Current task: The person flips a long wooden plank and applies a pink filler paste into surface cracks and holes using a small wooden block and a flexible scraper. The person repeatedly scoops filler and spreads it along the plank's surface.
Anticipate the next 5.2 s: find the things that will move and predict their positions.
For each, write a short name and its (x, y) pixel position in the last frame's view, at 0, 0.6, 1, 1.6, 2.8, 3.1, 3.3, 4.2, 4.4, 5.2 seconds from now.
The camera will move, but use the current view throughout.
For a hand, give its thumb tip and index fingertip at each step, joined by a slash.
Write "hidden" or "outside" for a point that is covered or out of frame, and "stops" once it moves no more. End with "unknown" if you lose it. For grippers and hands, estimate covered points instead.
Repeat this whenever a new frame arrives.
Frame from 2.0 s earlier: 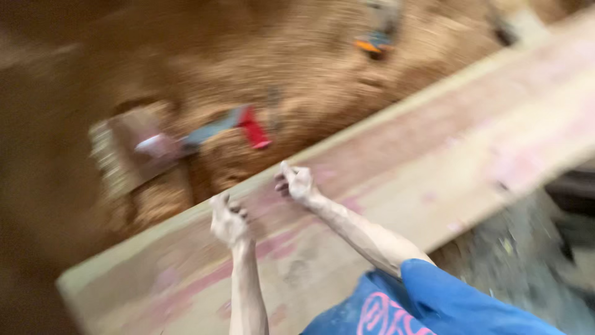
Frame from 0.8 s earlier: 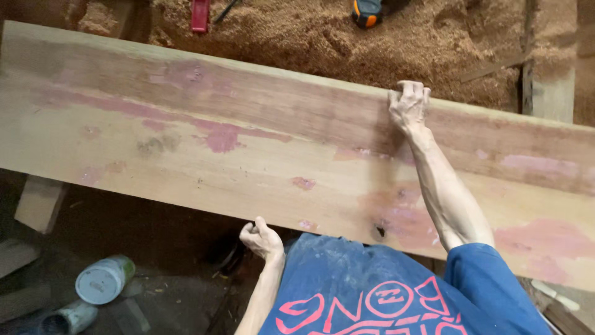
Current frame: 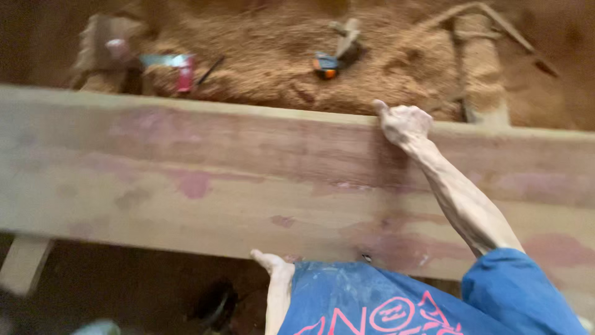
long wooden plank: (302, 186) (364, 171) (327, 185) (264, 194) (323, 184) (325, 193) (315, 198) (329, 193) (325, 189) (327, 188)
left hand: (254, 252)/(274, 240) (240, 223)/(254, 217) (248, 216)/(259, 213) (252, 235)/(259, 233) (269, 231)/(280, 227) (286, 237)/(293, 256) (292, 212)/(288, 226) (328, 130)/(307, 134) (324, 126)/(302, 130) (363, 198)/(355, 180)
right hand: (379, 106)/(395, 130) (389, 96)/(422, 105) (507, 163)/(498, 167) (496, 193)/(484, 196) (428, 257)/(422, 260) (418, 270)/(416, 271) (413, 267)/(413, 270) (415, 266)/(412, 270) (416, 259)/(411, 263) (386, 204)/(405, 184)

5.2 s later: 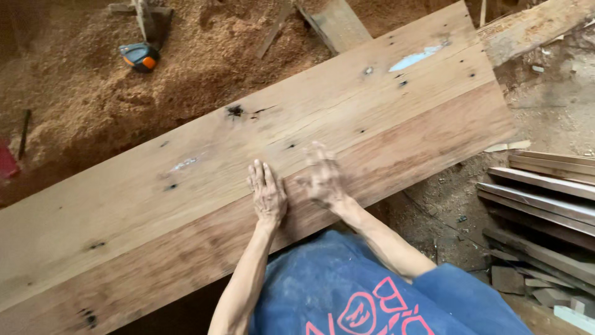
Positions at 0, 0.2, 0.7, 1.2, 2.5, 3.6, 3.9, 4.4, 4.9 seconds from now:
long wooden plank: (228, 191) (228, 191) (228, 191) (228, 191) (260, 215) (267, 193) stops
left hand: (280, 177)/(264, 163) (282, 189)/(266, 175) (284, 175)/(278, 165) (170, 282)/(165, 285) (152, 319)/(169, 310) outside outside outside outside
right hand: (296, 177)/(305, 148) (356, 117)/(372, 91) (322, 199)/(320, 182) (253, 170)/(252, 163) (159, 184)/(170, 162) outside outside outside outside

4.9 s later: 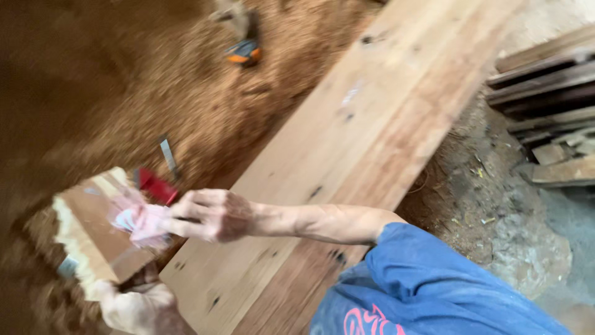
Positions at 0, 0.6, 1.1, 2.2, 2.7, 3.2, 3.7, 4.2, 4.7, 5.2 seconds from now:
small jagged wooden block with pink filler: (107, 228) (340, 151) (408, 128) (395, 87) (376, 81) (371, 102) (381, 116) (392, 114) (371, 128) (363, 137)
flexible scraper with dark handle: (163, 221) (442, 139) (521, 89) (533, 20) (534, 21) (525, 32) (460, 59) (471, 89) (454, 97) hidden
left hand: (97, 275)/(94, 250) (382, 136)/(387, 127) (453, 80)/(455, 81) (500, 10)/(492, 11) (495, 3)/(489, 9) (472, 34)/(462, 36) (472, 62)/(467, 57) (475, 61)/(470, 56) (465, 60)/(456, 60) (464, 53)/(454, 53)
right hand: (182, 225)/(160, 221) (487, 141)/(482, 127) (558, 75)/(545, 75) outside outside (561, 4)/(552, 11) (495, 39)/(483, 42) (483, 59)/(474, 61) (486, 62)/(470, 57) outside

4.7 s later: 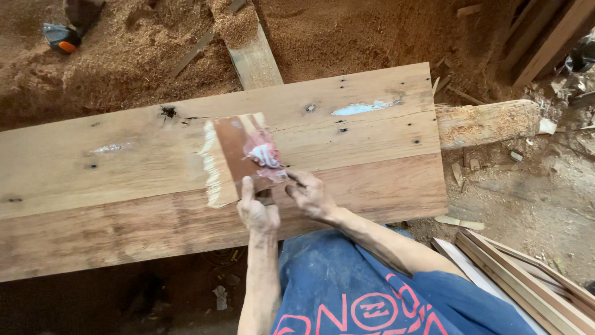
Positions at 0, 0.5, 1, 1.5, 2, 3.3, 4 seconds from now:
small jagged wooden block with pink filler: (242, 156) (235, 151) (225, 155) (254, 137) (268, 125) (299, 148) (233, 145)
flexible scraper with dark handle: (267, 194) hidden hidden hidden (315, 152) hidden (328, 163)
left hand: (245, 178)/(248, 169) (239, 173)/(239, 164) (231, 178)/(230, 167) (252, 162)/(254, 155) (265, 153)/(270, 146) (283, 170)/(293, 167) (241, 169)/(251, 164)
right hand: (291, 187)/(290, 169) (527, 107)/(564, 116) (272, 179)/(261, 153) (430, 137)/(427, 135) (309, 149)/(306, 141) (325, 157)/(296, 167) (335, 159)/(336, 155)

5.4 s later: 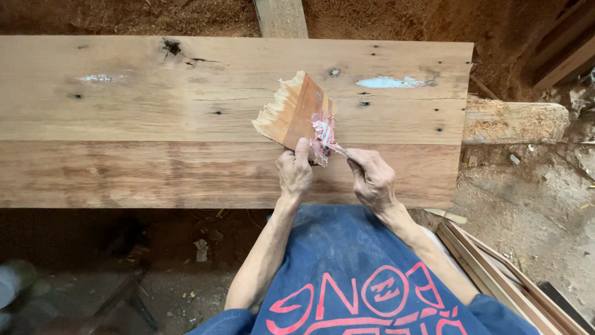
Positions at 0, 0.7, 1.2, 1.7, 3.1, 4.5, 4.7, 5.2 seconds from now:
small jagged wooden block with pink filler: (297, 116) (272, 106) (270, 112) (274, 112) (349, 113) (300, 116) (304, 115) (321, 110)
flexible scraper with dark handle: (337, 149) (374, 92) (369, 88) (372, 98) (492, 94) (395, 93) (409, 64) (398, 104)
left hand: (304, 139)/(311, 151) (281, 128)/(292, 136) (276, 133)/(290, 148) (278, 132)/(289, 141) (348, 135)/(353, 134) (304, 137)/(312, 139) (308, 138)/(314, 136) (316, 129)/(326, 124)
right hand: (349, 159)/(348, 152) (377, 109)/(377, 97) (384, 100)/(376, 83) (387, 116)/(373, 99) (493, 112)/(490, 103) (398, 99)/(394, 84) (404, 78)/(402, 61) (404, 107)/(401, 97)

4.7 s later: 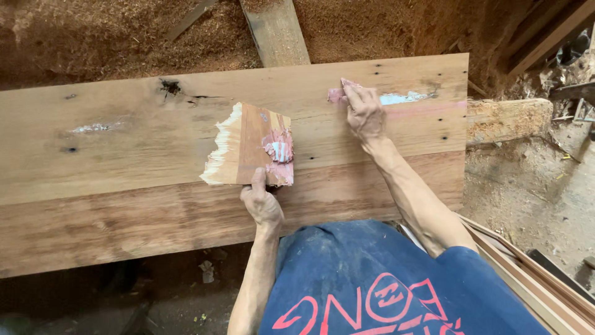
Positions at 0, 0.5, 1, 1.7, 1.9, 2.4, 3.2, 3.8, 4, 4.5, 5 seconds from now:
small jagged wooden block with pink filler: (251, 147) (266, 142) (271, 140) (266, 130) (273, 128) (227, 137) (236, 123) (251, 128) (248, 126) (243, 111) (243, 117)
flexible scraper with dark handle: (350, 87) (341, 128) (313, 164) (298, 150) (292, 148) (329, 95) (342, 90) (341, 88) (369, 73) (366, 69) (382, 74)
left hand: (257, 171)/(265, 166) (263, 161)/(275, 154) (268, 156)/(281, 153) (282, 166)/(286, 158) (287, 165)/(290, 159) (245, 168)/(253, 167) (252, 156)/(259, 154) (266, 157)/(272, 156) (261, 156)/(266, 151) (257, 146)/(261, 141) (255, 147)/(261, 146)
right hand: (347, 100)/(343, 85) (348, 130)/(343, 121) (324, 172)/(318, 167) (303, 154)/(302, 144) (302, 158)/(300, 148) (339, 112)/(331, 97) (352, 109)/(342, 97) (345, 102)/(338, 86) (372, 85)/(364, 70) (376, 86)/(368, 72) (382, 74)/(380, 76)

